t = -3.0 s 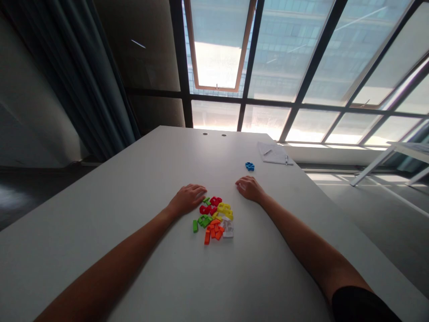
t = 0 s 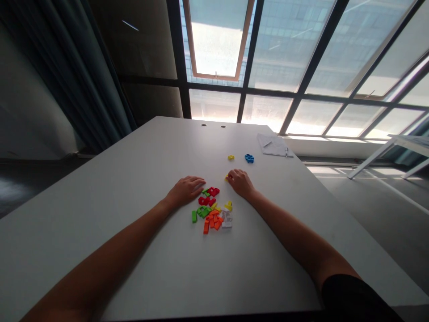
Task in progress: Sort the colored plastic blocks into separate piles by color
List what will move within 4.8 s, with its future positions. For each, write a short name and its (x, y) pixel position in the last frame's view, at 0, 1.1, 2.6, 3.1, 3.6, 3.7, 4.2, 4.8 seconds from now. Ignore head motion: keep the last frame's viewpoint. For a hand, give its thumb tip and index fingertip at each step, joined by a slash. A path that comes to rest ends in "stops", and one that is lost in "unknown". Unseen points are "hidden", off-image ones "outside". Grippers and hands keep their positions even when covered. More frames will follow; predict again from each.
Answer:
yellow plastic block: (227, 179) (232, 162) stops
yellow plastic block: (229, 206) (229, 206) (232, 176) (231, 167) (231, 163) stops
yellow plastic block: (216, 207) (216, 207) (216, 207) (216, 207) (216, 207) (216, 207) (216, 207) (230, 180)
right hand: (227, 178)/(228, 178) (228, 169)/(230, 161) (237, 179)/(233, 177) (230, 178)/(230, 169) (223, 189)/(225, 189) (217, 200)/(223, 198) (221, 196)/(221, 195) (231, 178)/(232, 179)

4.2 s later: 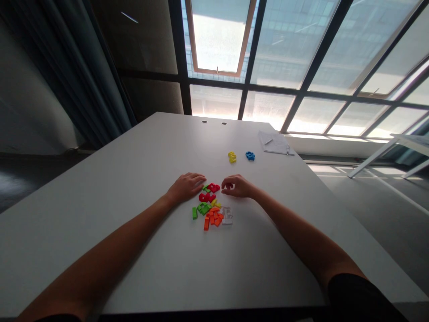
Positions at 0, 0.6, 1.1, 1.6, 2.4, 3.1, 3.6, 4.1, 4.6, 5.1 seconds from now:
yellow plastic block: (216, 204) (231, 177) (230, 171) (230, 169) (235, 165) stops
red plastic block: (212, 186) (212, 186) (212, 186) (212, 186) (212, 186) (207, 168) (209, 155) stops
red plastic block: (216, 189) (216, 189) (216, 189) (216, 189) (216, 189) (216, 189) (216, 189) (216, 189) (217, 177) (213, 165)
left hand: (203, 185)/(206, 181) (203, 185)/(206, 181) (203, 185)/(206, 181) (203, 185)/(207, 181) (201, 183)/(208, 177) (202, 169)/(208, 166) (205, 164)/(207, 153) (219, 186)/(220, 186) (217, 176)/(216, 175) (211, 166)/(216, 165)
right hand: (222, 193)/(222, 192) (232, 176)/(233, 176) (233, 176)/(231, 173) (229, 179)/(228, 171) (231, 176)/(232, 169) stops

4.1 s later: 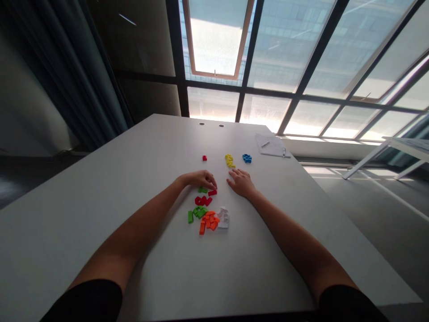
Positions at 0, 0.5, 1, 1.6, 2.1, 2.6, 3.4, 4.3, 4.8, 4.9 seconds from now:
red plastic block: (212, 192) (214, 180) (209, 167) (199, 165) (199, 166) (200, 159) (205, 158) stops
red plastic block: (207, 200) (207, 200) (207, 200) (207, 200) (207, 200) (207, 200) (207, 200) (208, 174) (209, 166) (209, 165)
left hand: (216, 189)/(216, 189) (213, 179)/(212, 178) (208, 169)/(213, 167) (199, 166)/(201, 164) (200, 167)/(200, 165) (201, 167)/(199, 161) (204, 170)/(204, 162) (211, 174)/(211, 173) (209, 171)/(211, 163) (210, 172)/(212, 165)

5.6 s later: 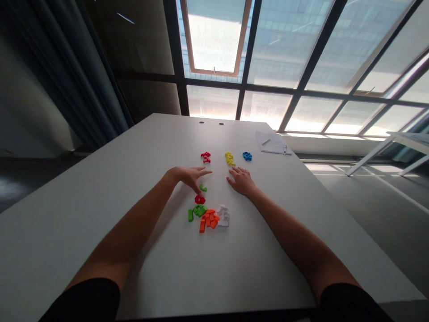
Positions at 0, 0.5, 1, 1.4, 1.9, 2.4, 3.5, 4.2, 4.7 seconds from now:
red plastic block: (200, 199) (192, 188) (201, 169) (203, 162) stops
green plastic block: (203, 188) (203, 188) (203, 188) (203, 188) (204, 180) (205, 175) stops
green plastic block: (198, 209) (198, 209) (198, 209) (198, 209) (198, 209) (198, 209) (199, 210) (198, 186) (200, 180)
left hand: (199, 193)/(211, 172) (193, 185)/(196, 166) (200, 171)/(193, 166) (200, 170)/(201, 167) (206, 186)/(206, 181) (206, 176)/(205, 171) (198, 210)/(201, 200) (201, 187)/(195, 183) (200, 179)/(198, 176)

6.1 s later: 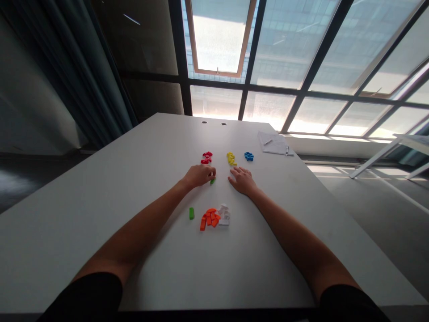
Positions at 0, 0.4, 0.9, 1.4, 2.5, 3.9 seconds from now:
green plastic block: (192, 213) (192, 213) (192, 213) (191, 214) (204, 179) (204, 179)
white plastic block: (224, 207) (224, 207) (224, 207) (224, 207) (224, 207) (238, 186)
left hand: (214, 177)/(213, 177) (210, 173)/(210, 171) (194, 210)/(197, 195) (189, 211)/(193, 197) (208, 183)/(192, 189) (190, 175)/(191, 170)
right hand: (229, 177)/(230, 171) (229, 177)/(230, 171) (229, 177)/(230, 171) (230, 178)/(230, 171) (229, 178)/(230, 171) (242, 187)/(238, 187)

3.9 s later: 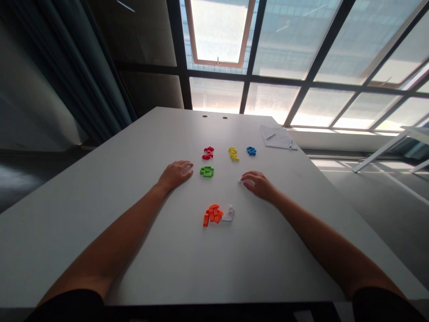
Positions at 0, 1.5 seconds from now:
white plastic block: (231, 211) (255, 178)
right hand: (245, 183)/(241, 182) (250, 177)/(250, 177)

